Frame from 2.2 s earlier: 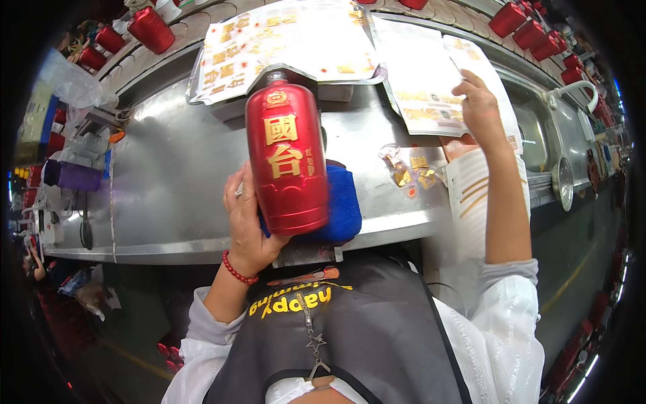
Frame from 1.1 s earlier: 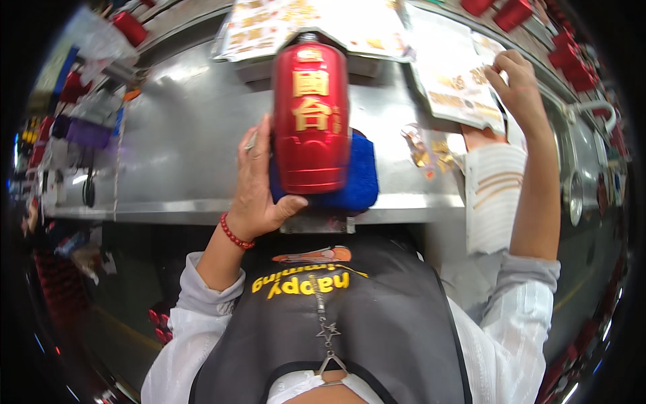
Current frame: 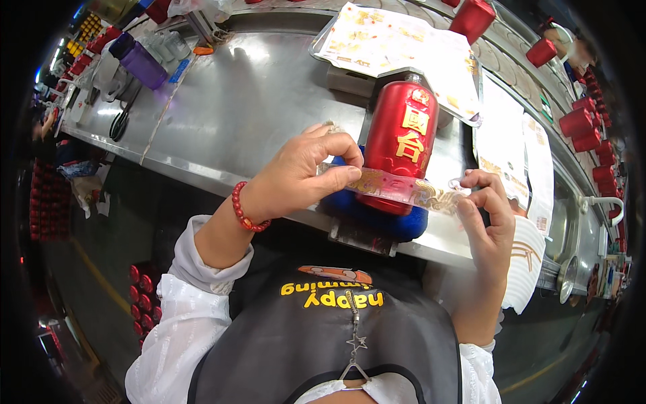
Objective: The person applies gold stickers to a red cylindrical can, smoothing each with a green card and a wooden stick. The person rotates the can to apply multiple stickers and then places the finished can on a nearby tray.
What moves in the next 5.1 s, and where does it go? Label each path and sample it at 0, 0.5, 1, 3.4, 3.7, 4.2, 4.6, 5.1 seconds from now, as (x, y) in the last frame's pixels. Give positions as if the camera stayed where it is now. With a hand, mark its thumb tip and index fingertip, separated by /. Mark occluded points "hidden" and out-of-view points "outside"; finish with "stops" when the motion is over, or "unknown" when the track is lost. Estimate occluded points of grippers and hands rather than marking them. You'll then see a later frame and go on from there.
red bottle with gold characters: (401, 143) (401, 143) (401, 143) (363, 159) (373, 154) (402, 142) stops
gold patterned sticker band: (402, 189) (409, 197) (513, 149) hidden hidden hidden hidden hidden
gold sticker band with green seal: hidden hidden hidden (525, 147) (534, 143) (519, 110) (394, 183) (400, 181)
left hand: (356, 171)/(348, 167) (364, 172)/(354, 178) (405, 129)/(402, 133) (333, 152)/(335, 156) (337, 150)/(341, 148) (472, 145)/(484, 68) (376, 178)/(364, 187) (374, 170)/(363, 174)
right hand: (458, 204)/(464, 212) (466, 212)/(470, 222) (520, 152)/(522, 157) (532, 133)/(536, 136) (546, 125)/(550, 124) (561, 101)/(575, 105) (471, 189)/(481, 195) (452, 194)/(455, 205)

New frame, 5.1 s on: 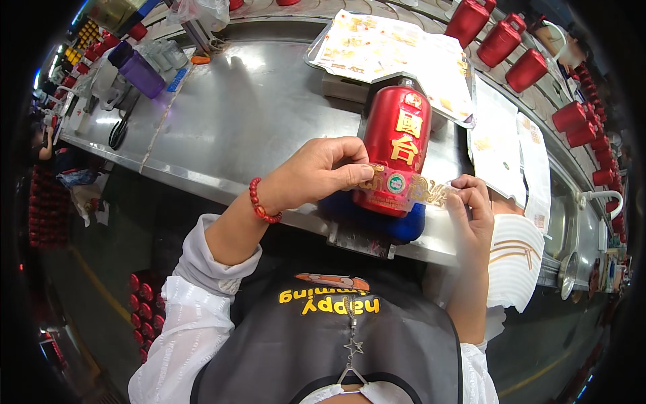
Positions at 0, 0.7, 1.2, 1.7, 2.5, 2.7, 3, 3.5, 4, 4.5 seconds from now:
left hand: (370, 174)/(360, 179) (371, 173)/(358, 177) (371, 172)/(358, 176) (372, 171)/(358, 175) (384, 190)/(363, 121) (375, 188)/(362, 121) (378, 194)/(363, 121) (381, 197)/(364, 122) (364, 216)/(366, 133) (374, 213)/(369, 158)
right hand: (448, 195)/(452, 206) (441, 195)/(447, 205) (438, 195)/(444, 205) (437, 192)/(440, 187) (403, 221)/(406, 185) (401, 227)/(407, 192) (400, 232)/(396, 204) (400, 232)/(397, 204) (414, 217)/(415, 184) (403, 221)/(404, 184)

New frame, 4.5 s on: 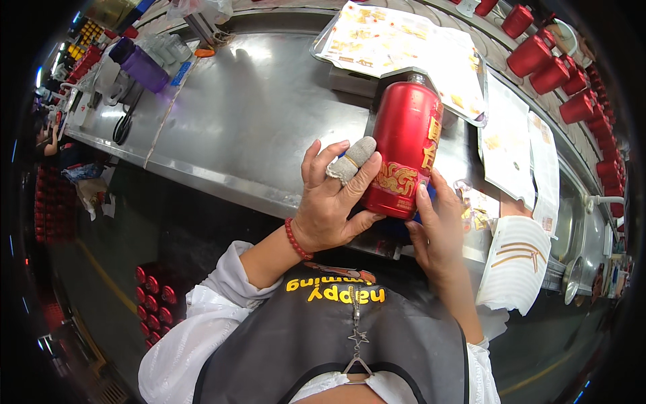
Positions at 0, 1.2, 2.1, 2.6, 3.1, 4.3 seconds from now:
gold sticker band with green seal: (406, 182) (387, 178) (381, 175) (378, 174) (403, 183) (398, 175)
green smoothing card: hidden hidden hidden (428, 184) (443, 204) (441, 206)
left hand: (381, 213)/(377, 157) (386, 212)/(369, 143) (385, 216)/(372, 139) (384, 216)/(363, 138) (389, 218)/(398, 160) (397, 214)/(413, 209)
right hand: (411, 221)/(413, 184) (405, 223)/(415, 188) (407, 224)/(427, 185) (436, 170)/(446, 156) (449, 190)/(449, 182) (448, 192)/(444, 184)

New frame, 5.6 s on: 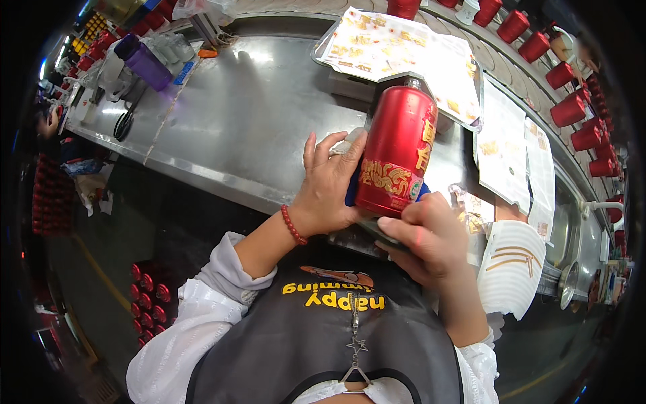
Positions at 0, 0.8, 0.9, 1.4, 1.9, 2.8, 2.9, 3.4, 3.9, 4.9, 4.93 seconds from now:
gold sticker band with green seal: (399, 182) (403, 182) (402, 182) (381, 176) (403, 180) (410, 185) stops
green smoothing card: (389, 235) (434, 200) (426, 202) (404, 191) (426, 209) (438, 223) (445, 227) hidden hidden hidden hidden
thin gold sticker strip: (508, 263) (508, 263) (508, 263) (508, 263) (508, 263) (508, 263) (508, 263) (508, 263) (508, 263) (495, 270) (492, 269)
left hand: (384, 211)/(369, 131) (386, 216)/(367, 130) (385, 213)/(370, 130) (386, 213)/(366, 135) (370, 217)/(398, 202) (377, 223)/(401, 187) (387, 231)/(414, 200) (391, 216)/(409, 221) (451, 280)/(466, 277) (475, 265)/(468, 262) (474, 266)/(468, 262)
right hand: (401, 223)/(403, 202) (445, 183)/(442, 185) (438, 183)/(438, 184) (413, 172)/(423, 168) (439, 193)/(436, 194) (448, 210)/(445, 212) (455, 216)/(451, 216) (519, 276)/(517, 256) (503, 281)/(503, 266) (492, 277)/(495, 261) (490, 275)/(494, 259)

